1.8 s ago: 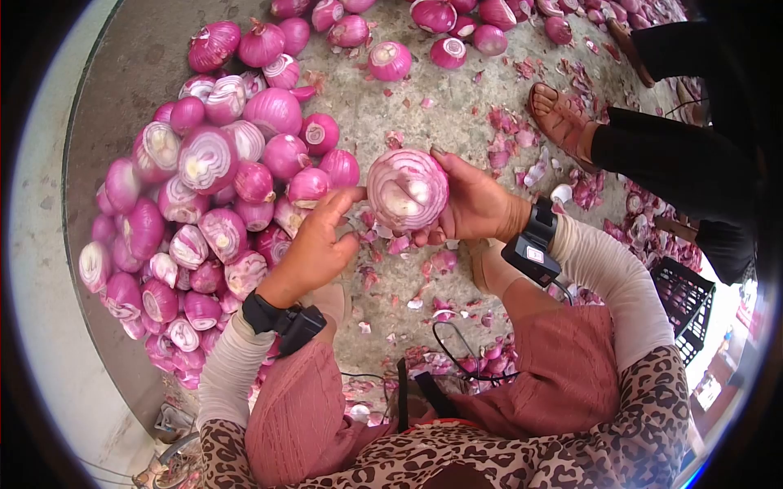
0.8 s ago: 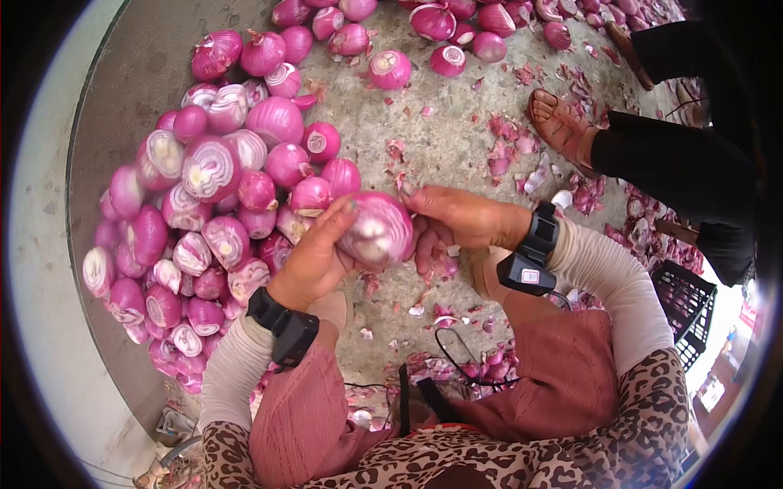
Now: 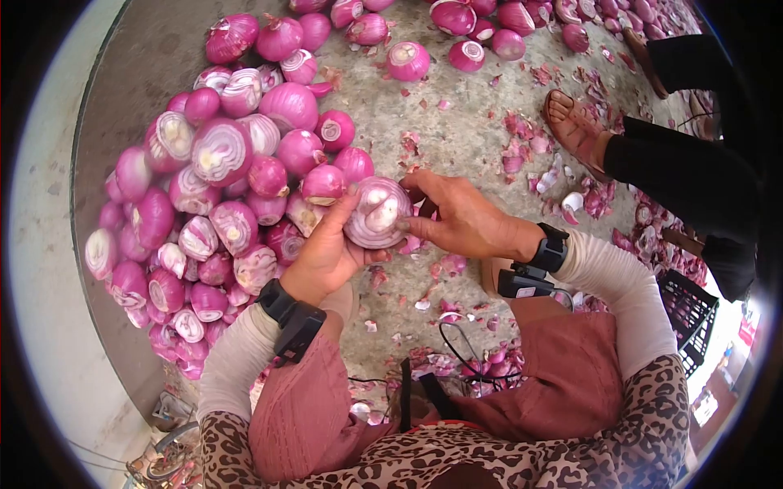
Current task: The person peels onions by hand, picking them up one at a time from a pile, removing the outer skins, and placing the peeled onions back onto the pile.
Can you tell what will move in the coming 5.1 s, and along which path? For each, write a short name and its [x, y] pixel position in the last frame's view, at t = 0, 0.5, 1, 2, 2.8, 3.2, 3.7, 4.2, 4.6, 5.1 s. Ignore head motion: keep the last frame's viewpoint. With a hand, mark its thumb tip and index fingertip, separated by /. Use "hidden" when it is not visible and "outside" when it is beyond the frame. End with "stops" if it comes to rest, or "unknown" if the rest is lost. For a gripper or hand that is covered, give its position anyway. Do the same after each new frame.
red onion with a broad cut face: [376, 213] [343, 232] [302, 234] [91, 225] [110, 220] stops
pink onion with trimmed ends: [407, 61] [407, 61] [407, 61] [407, 61] [407, 61] [407, 61] [405, 66] [370, 138] [376, 163] [397, 168]
left hand: [349, 185]/[385, 191] [332, 215]/[337, 202] [310, 245]/[292, 208] [93, 223]/[76, 224] [255, 209]/[246, 176] [305, 223]/[309, 195] [303, 221]/[309, 197] [334, 190]/[303, 136] [366, 204]/[340, 161] [353, 187]/[343, 182]
right hand: [409, 221]/[406, 187] [430, 210]/[434, 207] [433, 217]/[434, 211] [442, 208]/[441, 204] [447, 116]/[446, 85] [415, 70]/[399, 26] [405, 65]/[405, 34] [394, 84]/[348, 117] [403, 116]/[359, 149] [427, 121]/[382, 147]

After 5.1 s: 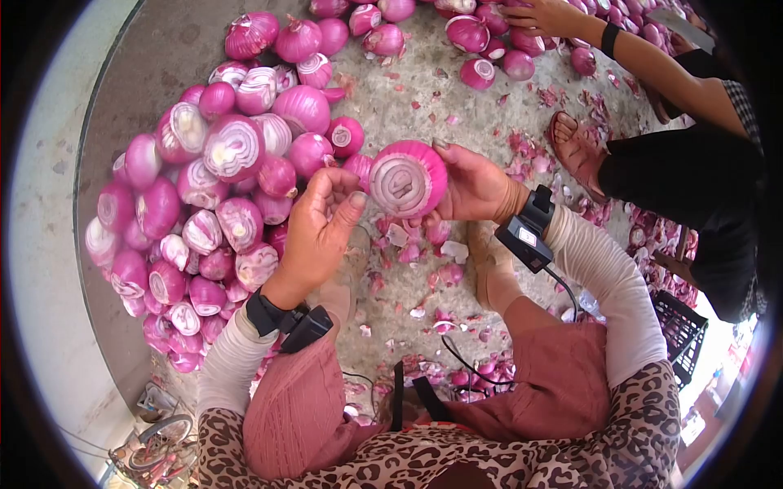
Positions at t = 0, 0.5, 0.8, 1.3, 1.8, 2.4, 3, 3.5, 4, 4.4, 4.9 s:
pink onion with trimmed ends: [407, 180] [412, 179] [403, 188] [408, 200] [408, 208] [390, 219] [393, 223] [363, 220] [189, 190] [186, 64] [203, 63]
left hand: [366, 195]/[357, 189] [369, 219]/[363, 217] [387, 216]/[387, 218] [353, 185]/[359, 189] [348, 185]/[354, 177] [377, 211]/[383, 185] [389, 244]/[384, 175] [354, 237]/[355, 177] [167, 202]/[168, 176] [186, 80]/[188, 40] [209, 71]/[210, 41]
right hand: [440, 137]/[395, 158] [449, 144]/[399, 161] [437, 160]/[398, 162] [441, 198]/[401, 168] [437, 234]/[399, 170] [416, 249]/[393, 180] [435, 181]/[424, 182] [423, 199]/[419, 199] [442, 201]/[438, 198] [452, 199]/[447, 195] [462, 183]/[459, 181]

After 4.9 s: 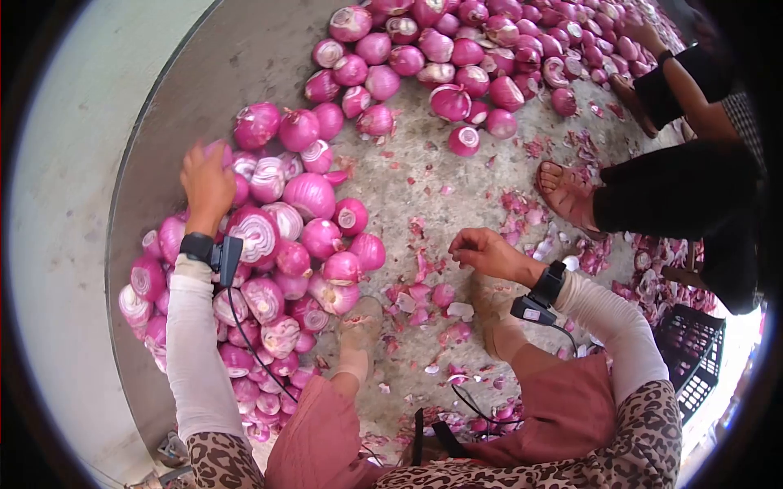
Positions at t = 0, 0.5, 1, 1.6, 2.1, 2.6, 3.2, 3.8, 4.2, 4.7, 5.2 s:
red onion with torn skin and stem: [450, 101] [450, 101] [450, 101] [448, 105] [379, 211] [377, 280] [380, 284] [377, 308] [379, 296] [399, 301] [389, 298]
left hand: [223, 166]/[220, 138] [352, 277]/[360, 256] [362, 303]/[368, 283] [347, 305]/[357, 285] [352, 264]/[348, 228] [374, 296]/[368, 241] [402, 319]/[368, 252] [347, 303]/[376, 269] [332, 265]/[401, 269] [368, 280]/[398, 269] [386, 296]/[382, 265]
right hand: [455, 253]/[453, 251] [514, 167]/[514, 166] [472, 102]/[479, 89] [459, 95]/[460, 94] [397, 209]/[399, 200] [423, 283]/[404, 234] [424, 310]/[428, 292] [428, 293]/[425, 270] [413, 348]/[395, 259] [417, 336]/[403, 264] [411, 321]/[405, 262]

